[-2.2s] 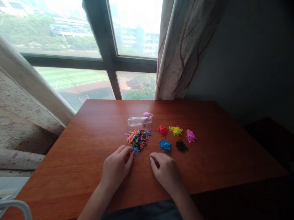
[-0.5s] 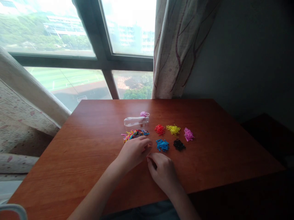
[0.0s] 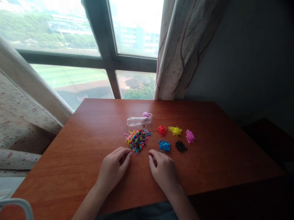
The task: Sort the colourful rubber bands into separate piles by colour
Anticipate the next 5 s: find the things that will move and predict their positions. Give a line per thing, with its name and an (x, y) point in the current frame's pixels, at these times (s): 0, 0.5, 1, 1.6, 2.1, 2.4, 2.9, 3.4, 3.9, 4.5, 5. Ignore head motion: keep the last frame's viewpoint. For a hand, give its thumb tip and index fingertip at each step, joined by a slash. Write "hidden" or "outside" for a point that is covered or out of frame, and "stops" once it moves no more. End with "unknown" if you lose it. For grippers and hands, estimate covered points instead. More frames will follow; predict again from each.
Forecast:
black rubber band: hidden hidden (143, 149) (144, 153) (153, 155) (180, 150) (186, 149) (187, 150) (186, 152) hidden hidden
left hand: (130, 155)/(133, 155) (132, 156)/(134, 157) (132, 156)/(134, 156) (132, 156)/(134, 156) (133, 156)/(134, 157) (132, 156)/(133, 157) (133, 156)/(134, 157) (133, 156)/(134, 157) (132, 156)/(134, 156) (131, 156)/(134, 154) (134, 151)/(136, 148)
right hand: (152, 157)/(148, 154) (147, 146)/(146, 144) (146, 150)/(143, 151) (148, 156)/(144, 157) (156, 158)/(154, 158) (182, 154)/(182, 153) (188, 151)/(188, 152) (191, 155)/(191, 154) (188, 155)/(187, 153) (174, 157)/(171, 157) (153, 161)/(150, 162)

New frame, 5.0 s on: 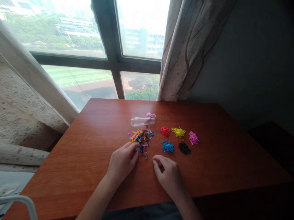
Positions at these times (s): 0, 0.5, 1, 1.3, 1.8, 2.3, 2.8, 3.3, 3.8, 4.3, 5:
blue rubber band: hidden (138, 148) (138, 149) (138, 151) (149, 152) (166, 144) hidden hidden hidden hidden hidden
left hand: (137, 150)/(140, 148) (135, 152)/(137, 150) (136, 152)/(137, 151) (135, 154)/(136, 153) (146, 152)/(146, 153) (162, 147)/(163, 149) (147, 150)/(149, 150) (135, 157)/(138, 157) stops
right hand: (157, 161)/(153, 162) (156, 162)/(152, 162) (156, 162)/(152, 163) (156, 162)/(152, 162) (156, 162)/(152, 163) (156, 162)/(154, 167) (156, 162)/(152, 163) (154, 161)/(151, 161) (150, 157)/(148, 159) (149, 156)/(147, 159) (148, 152)/(146, 156)

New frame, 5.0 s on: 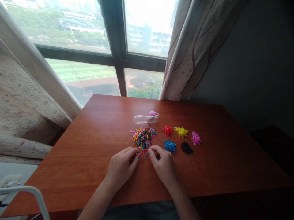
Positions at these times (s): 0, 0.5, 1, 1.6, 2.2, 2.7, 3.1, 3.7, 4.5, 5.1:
yellow rubber band: (149, 151) (151, 156) (151, 155) (163, 148) (186, 132) hidden hidden hidden hidden hidden
blue rubber band: (146, 155) (146, 155) (146, 155) (146, 155) (146, 155) (146, 155) (146, 154) (157, 146) hidden hidden
left hand: (139, 155)/(140, 154) (139, 155)/(141, 154) (139, 155)/(140, 154) (138, 155)/(141, 155) (138, 155)/(141, 155) (139, 157)/(141, 157) (143, 160)/(144, 161) (152, 149)/(152, 150) (147, 144)/(147, 145) (139, 154)/(141, 154)
right hand: (151, 150)/(148, 154) (155, 152)/(150, 152) (154, 159)/(153, 160) (168, 151)/(166, 153) (189, 132)/(189, 134) (173, 148)/(170, 149) (158, 156)/(154, 158) (157, 163)/(154, 166) (157, 162)/(153, 163) (153, 147)/(151, 147)

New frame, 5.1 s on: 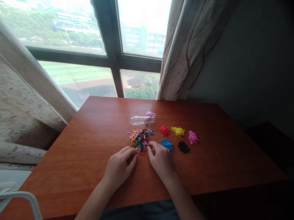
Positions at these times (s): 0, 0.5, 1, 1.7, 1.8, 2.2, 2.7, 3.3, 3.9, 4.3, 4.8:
pink rubber band: hidden (146, 143) (148, 144) (195, 138) (197, 136) hidden hidden hidden hidden hidden hidden
red rubber band: hidden hidden hidden hidden hidden hidden hidden hidden (140, 151) (139, 154) (164, 129)
left hand: (136, 155)/(139, 155) (136, 156)/(138, 156) (136, 156)/(139, 156) (136, 156)/(139, 156) (136, 156)/(139, 156) (136, 156)/(138, 155) (137, 156)/(138, 156) (139, 156)/(141, 155) (138, 155)/(139, 155) (136, 156)/(137, 156) (162, 132)/(162, 133)
right hand: (150, 147)/(149, 148) (149, 146)/(148, 145) (151, 146)/(149, 149) (197, 138)/(197, 139) (200, 138)/(200, 138) (200, 137)/(198, 137) (171, 148)/(167, 148) (155, 156)/(150, 157) stops

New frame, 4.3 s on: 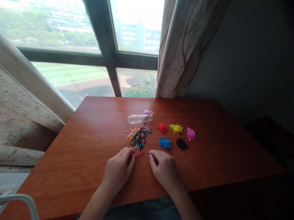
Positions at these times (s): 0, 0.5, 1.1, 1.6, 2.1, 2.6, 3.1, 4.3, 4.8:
red rubber band: (136, 153) (162, 127) hidden hidden hidden hidden hidden hidden hidden
red rubber band: (142, 153) (142, 153) (142, 153) (142, 153) (140, 153) (142, 155) (157, 138) hidden hidden
red rubber band: (138, 156) (138, 156) (138, 156) (138, 156) (137, 155) (136, 157) (137, 157) (137, 156) (155, 130)
left hand: (133, 155)/(135, 155) (159, 130)/(159, 131) (150, 136)/(152, 137) (130, 158)/(132, 156) (133, 159)/(134, 158) (132, 158)/(134, 159) (133, 158)/(134, 159) (133, 158)/(133, 159) (153, 132)/(152, 133)
right hand: (153, 156)/(148, 156) (153, 155)/(148, 156) (153, 156)/(148, 157) (152, 156)/(147, 155) (145, 154)/(143, 155) (147, 155)/(145, 157) (159, 139)/(158, 140) (150, 163)/(145, 163) (150, 162)/(145, 162)

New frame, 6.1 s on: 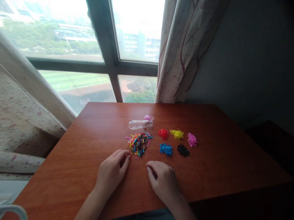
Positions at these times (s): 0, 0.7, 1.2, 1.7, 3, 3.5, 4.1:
pink rubber band: (136, 158) (136, 158) (136, 158) (137, 157) (193, 144) hidden hidden
right hand: (151, 168)/(146, 168) (150, 165)/(145, 165) (149, 164)/(146, 166) (139, 159)/(137, 160) (195, 148)/(194, 146) (184, 153)/(182, 151) (154, 165)/(151, 167)

